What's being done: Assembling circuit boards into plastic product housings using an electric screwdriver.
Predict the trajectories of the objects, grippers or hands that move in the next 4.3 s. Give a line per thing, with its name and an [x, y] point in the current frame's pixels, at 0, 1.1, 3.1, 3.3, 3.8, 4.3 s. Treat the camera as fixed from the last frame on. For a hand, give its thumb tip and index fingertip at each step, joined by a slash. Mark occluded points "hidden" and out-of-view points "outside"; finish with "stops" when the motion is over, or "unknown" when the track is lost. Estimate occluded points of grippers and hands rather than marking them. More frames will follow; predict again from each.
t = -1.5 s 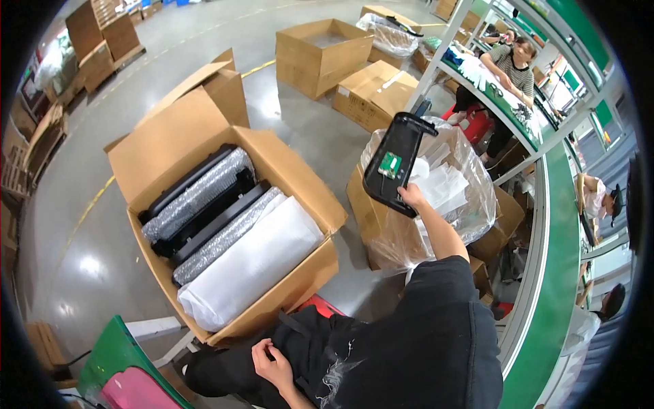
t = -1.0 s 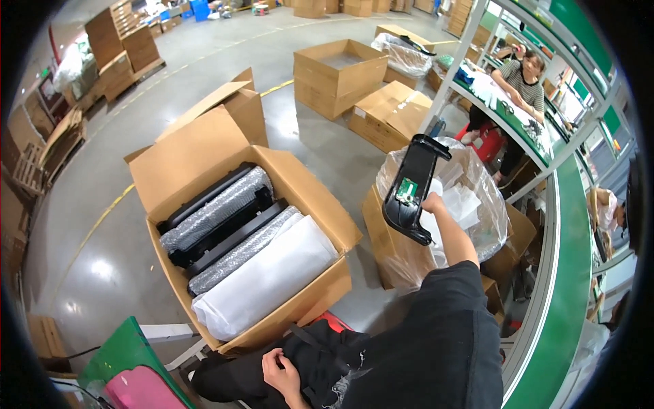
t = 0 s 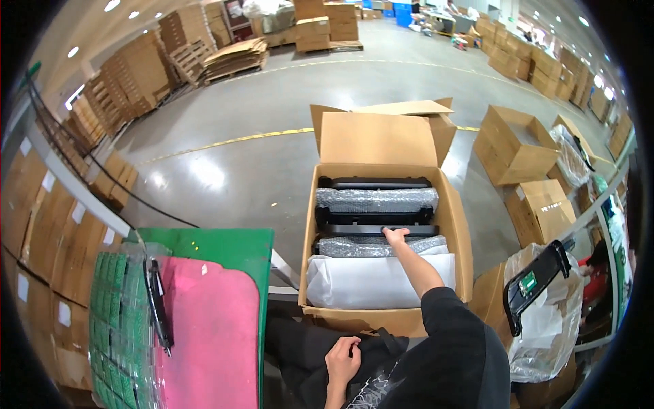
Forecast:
black plastic housing with circuit board: [532, 283] hidden [528, 268] [529, 271] [563, 275] [603, 255]
black plastic housing: [378, 230] [252, 313] [306, 278] stops
left hand: [354, 344]/[356, 341] [338, 388]/[281, 384] outside [168, 389]/[156, 381] [181, 364]/[172, 356] [177, 372]/[169, 366]
right hand: [378, 231]/[404, 231] [300, 335]/[247, 244] [493, 310]/[506, 302] [496, 306]/[503, 302] [530, 309]/[537, 307] [583, 284]/[585, 281]

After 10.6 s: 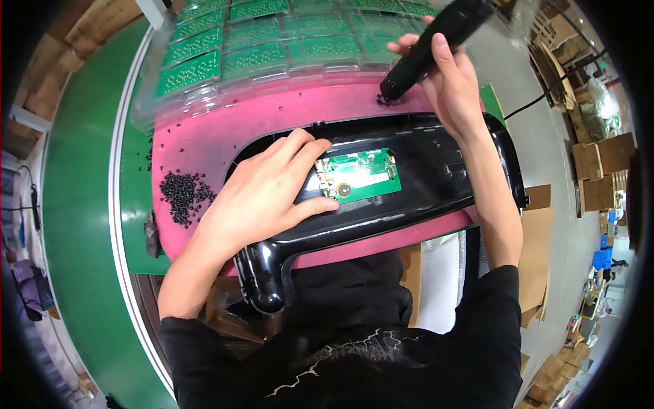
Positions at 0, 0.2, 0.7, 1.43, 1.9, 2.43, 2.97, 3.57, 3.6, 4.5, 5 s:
black electric screwdriver: [434, 46] [442, 51] [414, 96] [423, 165] [453, 151] [462, 128] [461, 119] [374, 171] [370, 171] [373, 128] [386, 132]
left hand: [332, 206]/[324, 145] [328, 188]/[321, 141] [326, 192]/[318, 179] [334, 199]/[332, 183] [318, 187]/[322, 174] [310, 189]/[330, 178] [296, 189]/[327, 175] [323, 181]/[323, 172] [323, 181]/[321, 174] [317, 168]/[320, 150] [313, 173]/[323, 150]
right hand: [436, 37]/[421, 22] [478, 35]/[435, 15] [468, 68]/[399, 43] [554, 231]/[502, 126] [565, 227]/[509, 117] [529, 137]/[461, 89] [473, 95]/[427, 78] [580, 225]/[456, 48] [576, 217]/[446, 46] [460, 116]/[370, 78] [484, 108]/[386, 66]

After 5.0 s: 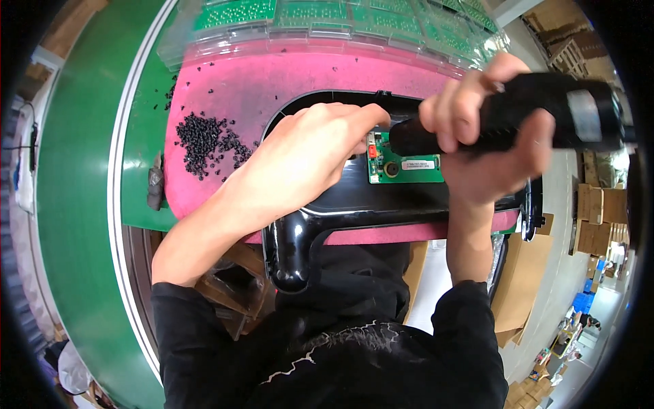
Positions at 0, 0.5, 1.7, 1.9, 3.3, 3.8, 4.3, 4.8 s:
black electric screwdriver: [503, 115] [513, 145] [495, 155] [494, 169] [499, 184] [524, 201] [546, 174] [532, 162]
left hand: [362, 140]/[379, 118] [370, 130]/[393, 110] [356, 91]/[347, 91] [355, 98]/[348, 98] [365, 176]/[350, 156] [383, 195]/[379, 169] [363, 148]/[379, 137] [344, 95]/[359, 82]
right hand: [567, 125]/[485, 54] [604, 205]/[569, 101] [568, 189]/[495, 104] [547, 256]/[510, 133] [555, 273]/[544, 154] [577, 286]/[591, 195] [575, 201]/[539, 134] [570, 186]/[533, 124]

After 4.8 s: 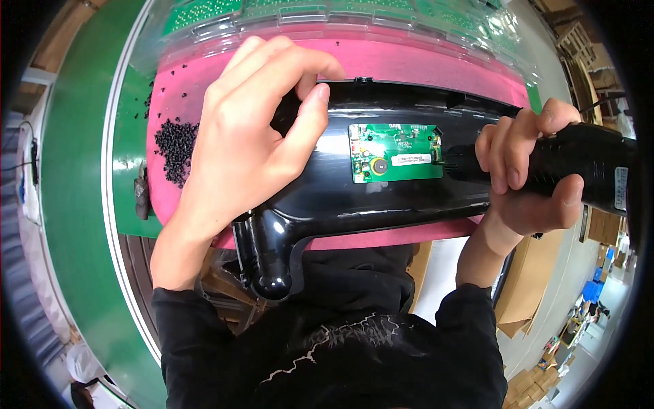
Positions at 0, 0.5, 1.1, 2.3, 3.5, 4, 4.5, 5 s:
black plastic housing: [399, 156] [399, 156] [394, 187] [65, 217] [66, 257] stops
black plastic housing: hidden hidden hidden [478, 261] [478, 261] [478, 261] [478, 251] [461, 249]
green circuit board: [395, 152] [395, 152] [395, 183] [71, 224] [69, 273] stops
black electric screwdriver: [542, 164] [545, 151] [459, 58] stops
left hand: [311, 90]/[327, 74] [311, 104]/[315, 75] [324, 133]/[312, 118] [71, 232]/[78, 209] [199, 315]/[172, 278] [288, 174]/[291, 181] [302, 180]/[311, 181] [331, 207]/[341, 208]
right hand: [587, 196]/[543, 113] [572, 184]/[517, 94] [553, 109]/[536, 90] [494, 206]/[508, 197] [462, 266]/[470, 273] [453, 258]/[454, 259] [460, 257]/[476, 259] [457, 262]/[464, 260]

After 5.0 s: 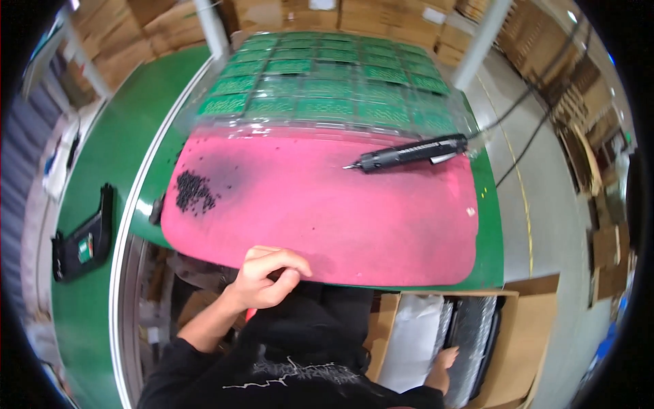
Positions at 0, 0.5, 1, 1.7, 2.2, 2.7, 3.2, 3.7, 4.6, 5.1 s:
black plastic housing: [450, 335] [561, 312] [532, 269] [340, 232] [328, 228] stops
green circuit board: [386, 75] [386, 75] [386, 75] [386, 75] [278, 58] [286, 273] [308, 245] [307, 213] [305, 213] [303, 209]
left hand: [293, 266]/[300, 267] outside/[424, 408] [349, 335]/[324, 304] [289, 186]/[288, 176] [265, 132]/[237, 90] [252, 268]/[276, 269] [262, 248]/[292, 206] [263, 229]/[286, 187] [267, 228]/[284, 185] [206, 168]/[208, 158]
right hand: [448, 349]/[455, 347] [534, 367]/[538, 367] [505, 299]/[504, 300] [301, 92]/[304, 72] [283, 103]/[284, 60] [324, 272]/[323, 241] [348, 248]/[347, 229] [341, 238]/[343, 194] [347, 239]/[343, 189] [444, 144]/[450, 129]

